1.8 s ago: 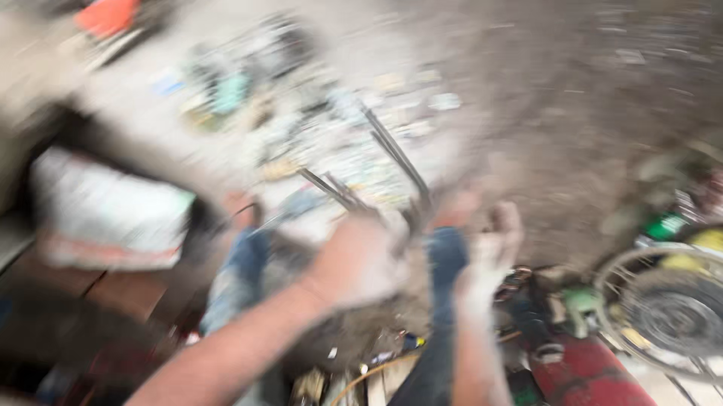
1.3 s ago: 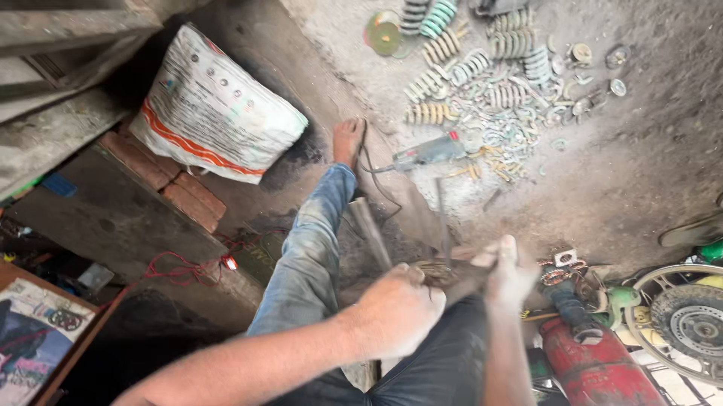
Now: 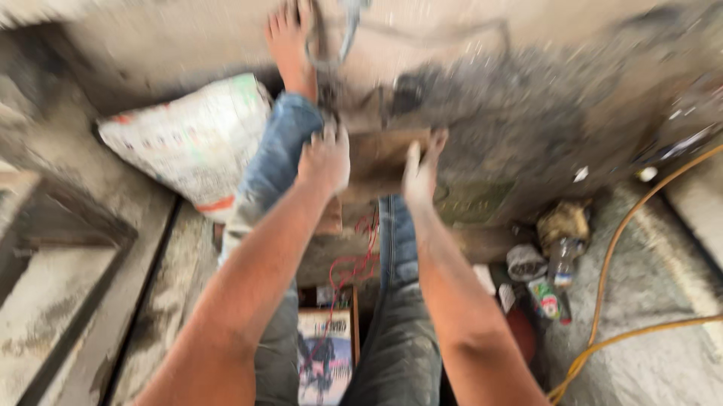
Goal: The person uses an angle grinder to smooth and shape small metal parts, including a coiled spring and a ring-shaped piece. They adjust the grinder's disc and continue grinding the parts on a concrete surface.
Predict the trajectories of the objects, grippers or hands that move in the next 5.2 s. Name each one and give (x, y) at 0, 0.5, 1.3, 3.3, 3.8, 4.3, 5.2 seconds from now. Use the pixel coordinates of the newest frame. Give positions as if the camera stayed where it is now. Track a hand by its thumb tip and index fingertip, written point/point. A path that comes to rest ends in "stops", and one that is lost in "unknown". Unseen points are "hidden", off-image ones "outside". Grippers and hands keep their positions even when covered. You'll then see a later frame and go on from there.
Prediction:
gray angle grinder with green disc: (355, 7) (355, 7) (673, 124) outside outside outside outside
left hand: (340, 157)/(341, 117) outside (549, 191)/(544, 137) unknown
right hand: (413, 132)/(447, 118) (373, 116)/(383, 103) (582, 157)/(525, 97) outside outside outside outside

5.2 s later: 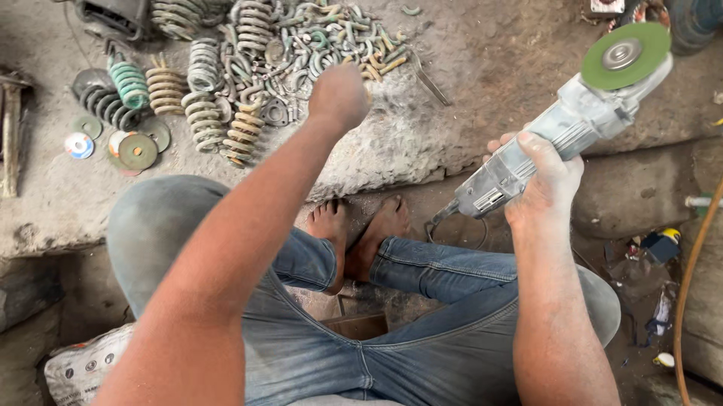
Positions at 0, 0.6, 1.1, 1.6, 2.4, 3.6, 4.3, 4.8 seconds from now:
gray angle grinder with green disc: (554, 135) (530, 136) (529, 139) (490, 157) (430, 167) (436, 167) (435, 162) (434, 161)
short yellow coil spring piece: (340, 101) (327, 101) (328, 103) (394, 111) (392, 121) (397, 116) stops
left hand: (353, 95)/(351, 90) (324, 110)/(327, 79) (324, 118)/(332, 93) (397, 122)/(391, 105) (378, 131)/(379, 112) (385, 115)/(386, 105) stops
right hand: (526, 138)/(529, 127) (506, 140)/(510, 132) (505, 141)/(507, 136) (469, 157)/(479, 145) (416, 181)/(424, 166) (422, 181)/(434, 161) stops

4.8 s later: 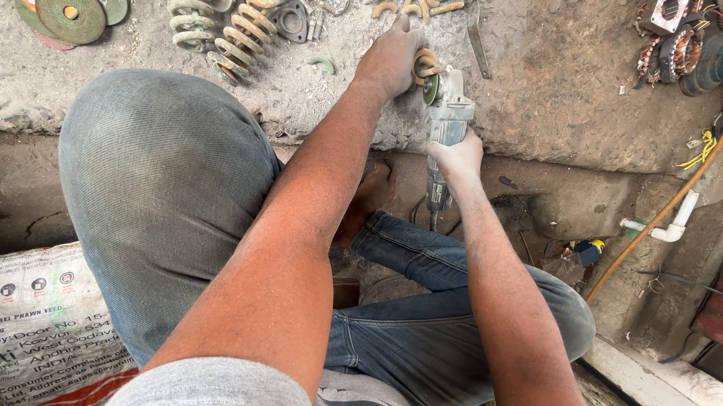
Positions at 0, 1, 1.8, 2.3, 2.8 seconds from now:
gray angle grinder with green disc: (447, 133) (473, 121) (460, 127) (449, 124) (442, 118)
short yellow coil spring piece: (425, 65) (406, 50) (416, 26) (412, 44) (412, 49)
left hand: (416, 60)/(422, 48) (394, 64)/(397, 31) (417, 53)/(404, 35) (403, 52)/(408, 31) (402, 47)/(407, 35)
right hand: (428, 145)/(443, 131) (451, 127)/(464, 116) (442, 137)/(451, 126) (431, 135)/(440, 123) (425, 130)/(432, 117)

